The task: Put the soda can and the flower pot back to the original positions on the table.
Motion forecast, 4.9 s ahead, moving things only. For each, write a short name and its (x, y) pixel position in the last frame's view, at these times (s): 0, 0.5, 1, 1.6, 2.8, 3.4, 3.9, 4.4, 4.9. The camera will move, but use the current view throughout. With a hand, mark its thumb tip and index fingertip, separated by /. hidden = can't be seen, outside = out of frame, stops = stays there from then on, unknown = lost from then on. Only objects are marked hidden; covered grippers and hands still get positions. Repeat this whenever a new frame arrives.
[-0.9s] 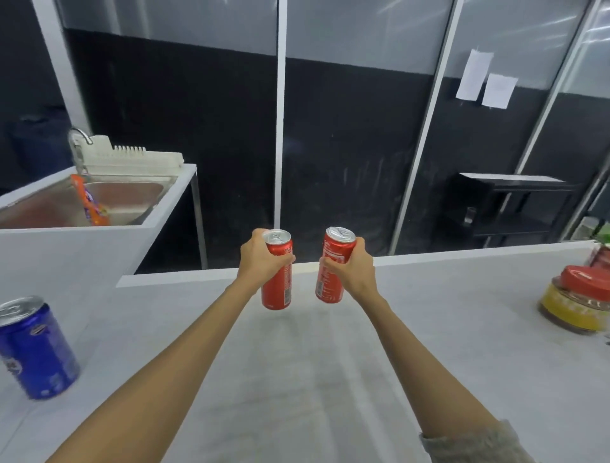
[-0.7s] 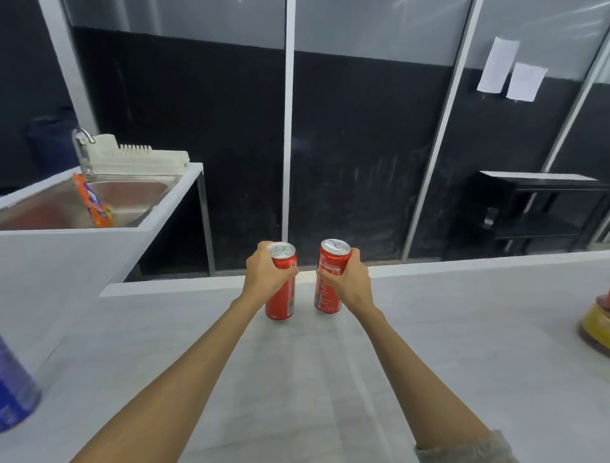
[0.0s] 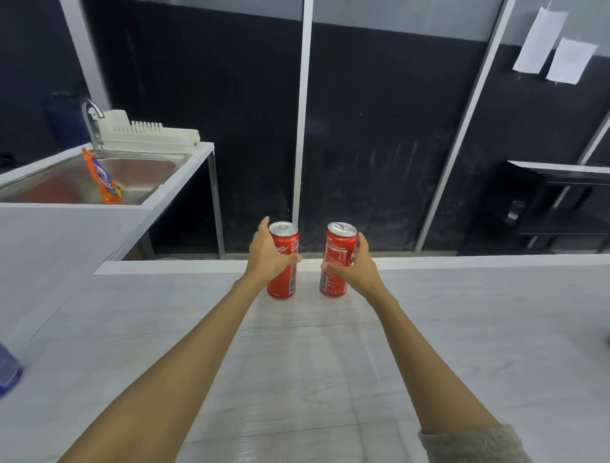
blue Pepsi can: (7, 370) (7, 370) (7, 370) (24, 334) (229, 262) (217, 264) stops
green Milo can: hidden outside outside outside (171, 265) (164, 267) stops
small pot with blue flower: hidden outside outside outside outside outside outside outside (57, 292)
left hand: (301, 252)/(268, 219) (120, 243)/(122, 228) outside outside (184, 260)/(174, 223) (126, 254)/(109, 229) outside outside outside/(15, 347)
right hand: (323, 262)/(352, 235) (205, 297)/(218, 286) outside outside/(20, 288) (211, 250)/(241, 232) (187, 296)/(222, 282) outside outside (52, 331)/(104, 296)

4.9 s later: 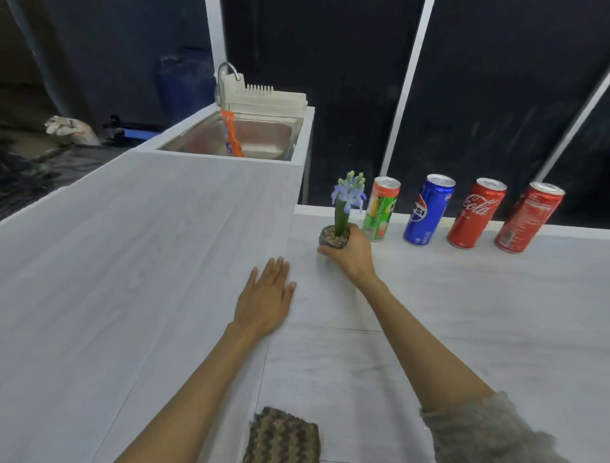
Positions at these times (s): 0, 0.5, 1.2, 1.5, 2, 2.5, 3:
small pot with blue flower: (341, 216) (334, 199) (336, 206) (336, 206) (336, 206) hidden hidden
brown zigzag-patterned cloth: (283, 439) (283, 439) (283, 439) outside outside outside outside
left hand: (291, 280)/(284, 257) (288, 279)/(282, 254) (276, 303)/(286, 301) (292, 423)/(277, 390) outside unknown
right hand: (317, 248)/(339, 227) (315, 227)/(339, 209) (321, 284)/(322, 276) (287, 455)/(291, 413) outside unknown

